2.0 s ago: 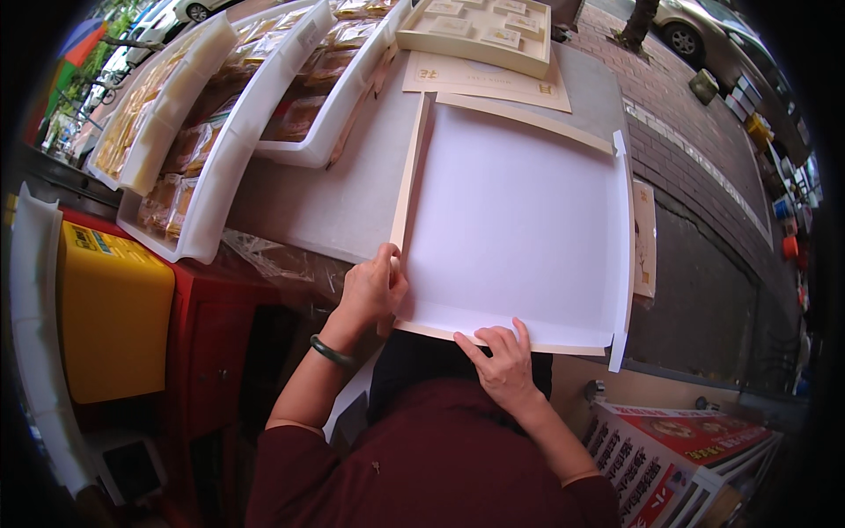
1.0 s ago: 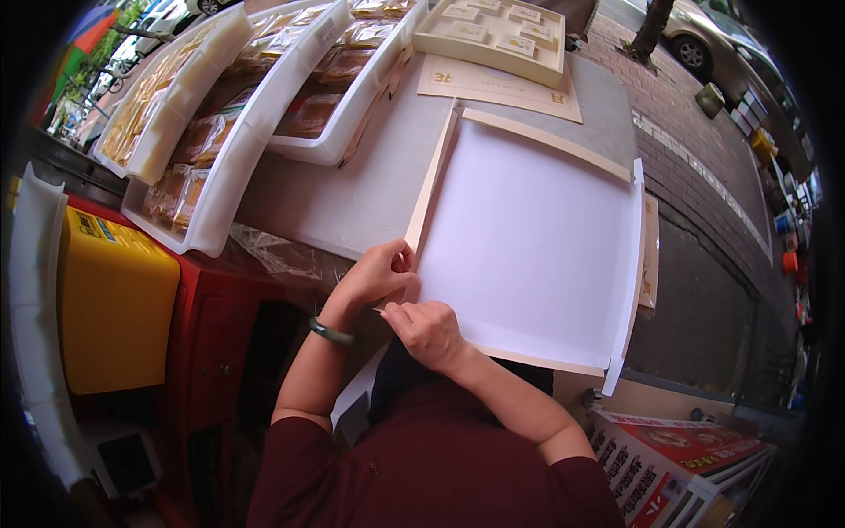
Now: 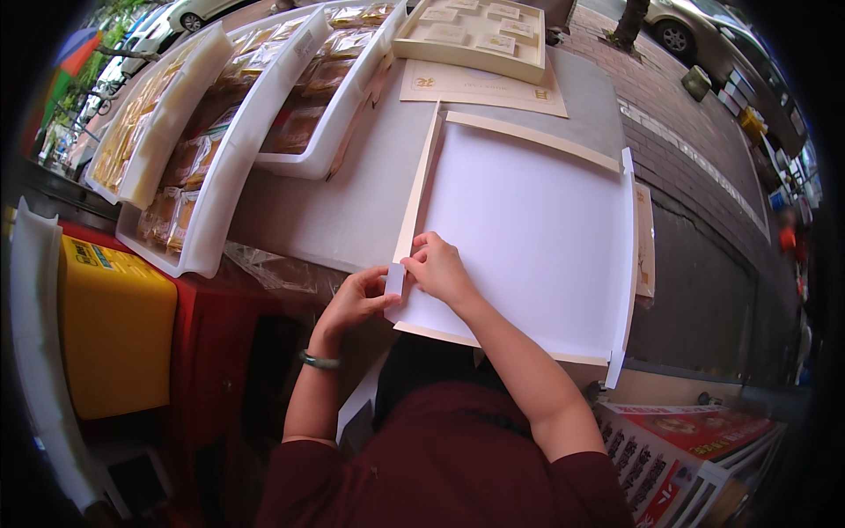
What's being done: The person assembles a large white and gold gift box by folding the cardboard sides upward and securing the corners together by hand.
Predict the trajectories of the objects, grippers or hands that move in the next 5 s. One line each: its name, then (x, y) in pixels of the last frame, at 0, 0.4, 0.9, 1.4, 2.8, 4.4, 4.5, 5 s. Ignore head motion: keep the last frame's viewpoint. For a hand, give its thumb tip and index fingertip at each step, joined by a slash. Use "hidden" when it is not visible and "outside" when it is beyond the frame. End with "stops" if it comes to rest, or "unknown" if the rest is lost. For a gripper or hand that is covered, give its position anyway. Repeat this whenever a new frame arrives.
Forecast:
large white and gold cardboard gift box: (520, 239) (521, 239) (520, 235) (520, 236) (532, 239) stops
left hand: (400, 299)/(402, 273) (401, 300)/(397, 269) (401, 299)/(389, 272) (399, 298)/(388, 264) (391, 287)/(386, 260) (401, 279)/(412, 278) (408, 280)/(413, 282) (400, 284)/(408, 287)
right hand: (406, 259)/(415, 249) (403, 258)/(412, 252) (406, 256)/(416, 255) (411, 245)/(415, 236) (384, 259)/(381, 251) (421, 236)/(420, 236) stops

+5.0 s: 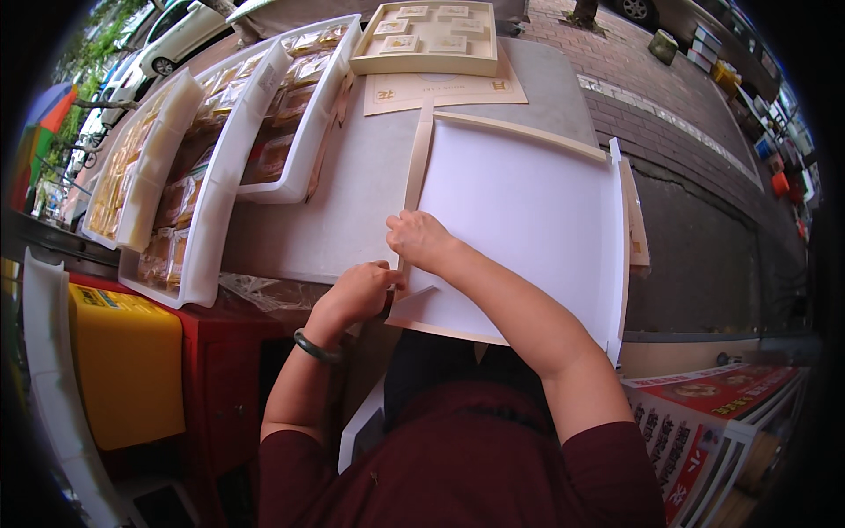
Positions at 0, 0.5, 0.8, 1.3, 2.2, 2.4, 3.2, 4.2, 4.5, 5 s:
large white and gold cardboard gift box: (516, 228) (510, 223) (502, 219) (497, 225) (513, 228) stops
right hand: (404, 242)/(403, 243) (420, 283)/(416, 267) (430, 335)/(432, 312) (541, 324)/(550, 307) (613, 308)/(621, 316) (616, 309)/(622, 313) (617, 312)/(624, 306) (600, 307)/(610, 295) (602, 302)/(605, 293) (596, 294)/(601, 280)

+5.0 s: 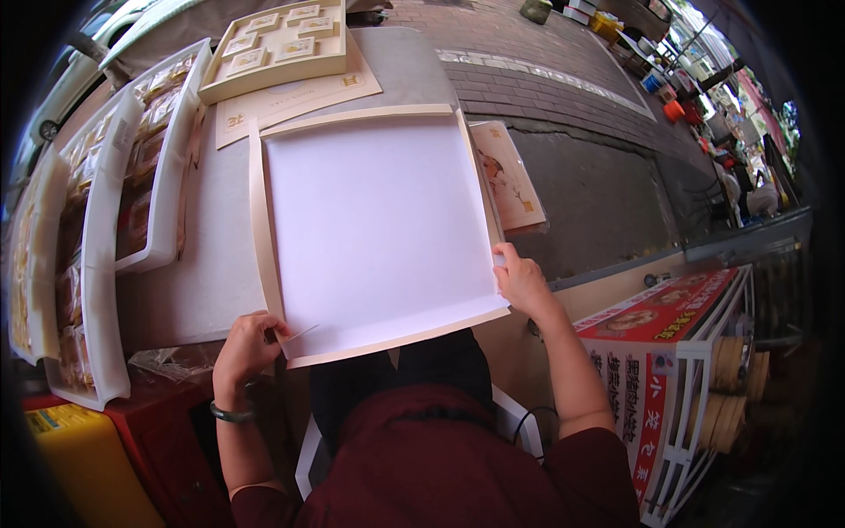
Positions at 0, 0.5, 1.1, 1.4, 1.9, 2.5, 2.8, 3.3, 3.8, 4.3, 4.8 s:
right hand: (493, 268)/(495, 252) (502, 273)/(490, 249) (512, 282)/(488, 249) (510, 293)/(487, 249) (501, 284)/(497, 246) (497, 282)/(497, 269) (492, 282)/(494, 271) (495, 279)/(509, 259) (499, 279)/(506, 271) (496, 277)/(501, 269) (491, 278)/(492, 271)

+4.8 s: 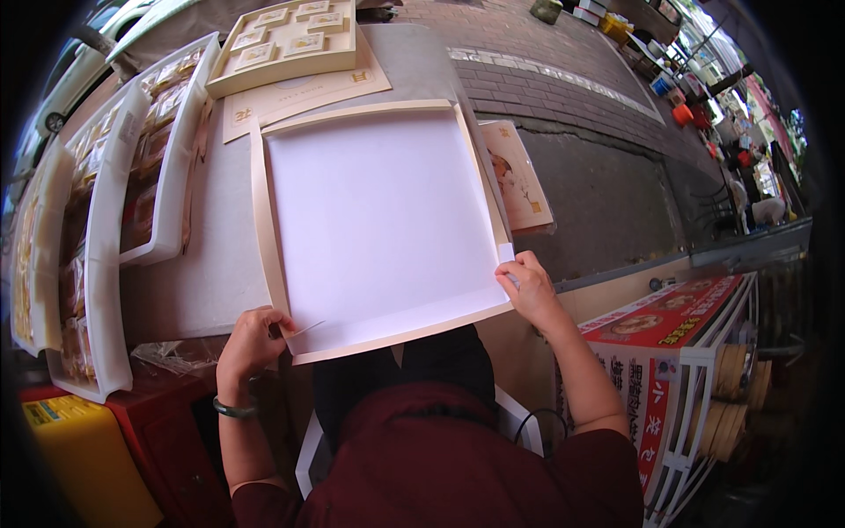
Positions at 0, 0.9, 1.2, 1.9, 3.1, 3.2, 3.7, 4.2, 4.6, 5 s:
right hand: (498, 278)/(499, 271) (499, 276)/(497, 269) (510, 290)/(497, 275) (511, 280)/(497, 277) (505, 259)/(504, 258) (505, 260)/(504, 258) (523, 280)/(509, 270) (520, 292)/(511, 284) (514, 289)/(511, 284) (511, 284)/(511, 272)

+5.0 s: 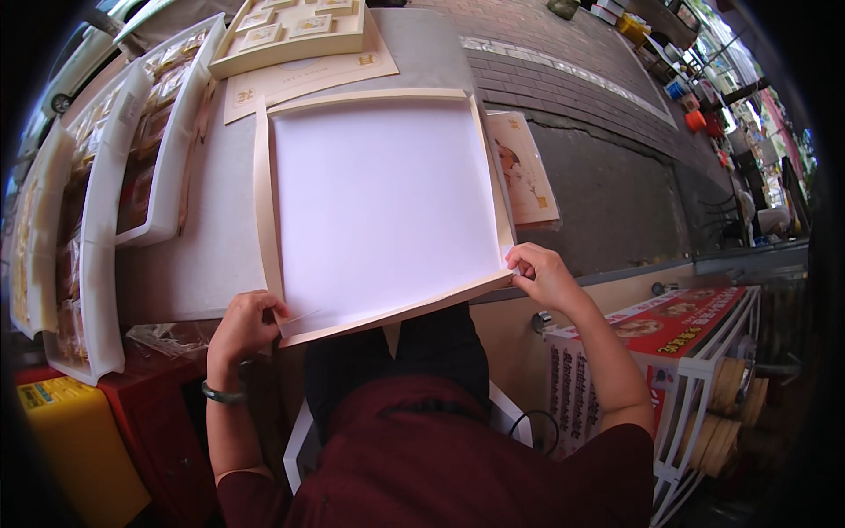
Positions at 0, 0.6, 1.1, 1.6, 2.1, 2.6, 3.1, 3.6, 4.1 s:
left hand: (275, 323)/(281, 315) (274, 323)/(284, 315) (274, 321)/(284, 313) (273, 320)/(283, 313) (273, 321)/(282, 313) (276, 320)/(283, 313) (262, 300)/(270, 291) (261, 293)/(272, 286) (258, 292)/(273, 286)
right hand: (513, 280)/(513, 268) (513, 271)/(518, 262) (513, 276)/(508, 270) (510, 294)/(496, 290) (511, 286)/(501, 283) (513, 280)/(502, 279) (501, 280)/(501, 281) (504, 281)/(493, 279) (500, 281)/(494, 278)

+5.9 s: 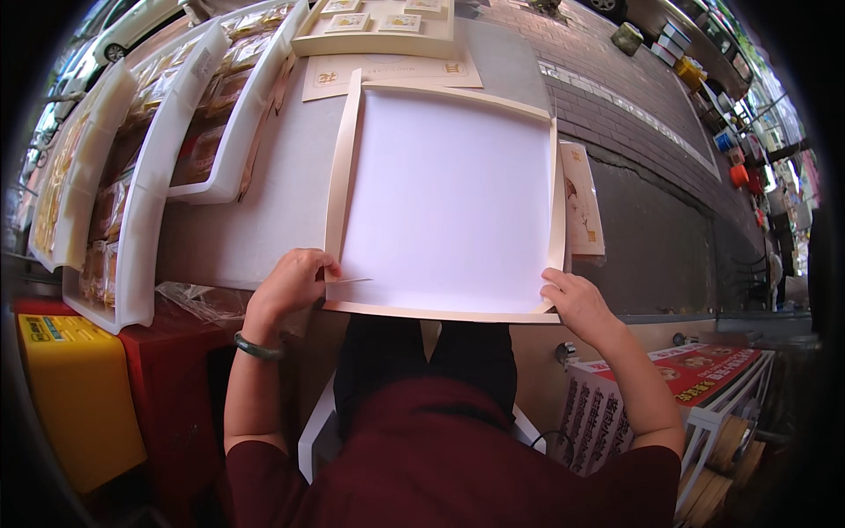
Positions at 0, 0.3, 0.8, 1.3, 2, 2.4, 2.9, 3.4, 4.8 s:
large white and gold cardboard gift box: (452, 198) (446, 196) (441, 172) (439, 162) (437, 163) (433, 162) (432, 164) (433, 170) (436, 174)
left hand: (319, 278)/(333, 273) (337, 295)/(351, 288) (394, 287)/(404, 281) (396, 291)/(397, 277) (399, 295)/(396, 273) (397, 295)/(395, 280) (395, 290)/(396, 271) (394, 292)/(405, 278) (393, 297)/(398, 293)
right hand: (554, 299)/(550, 292) (573, 286)/(559, 274) (504, 285)/(488, 255) (409, 253)/(407, 266) (407, 268)/(408, 267) (392, 255)/(396, 260) (414, 276)/(403, 266) (418, 282)/(421, 267) (391, 236)/(391, 225)

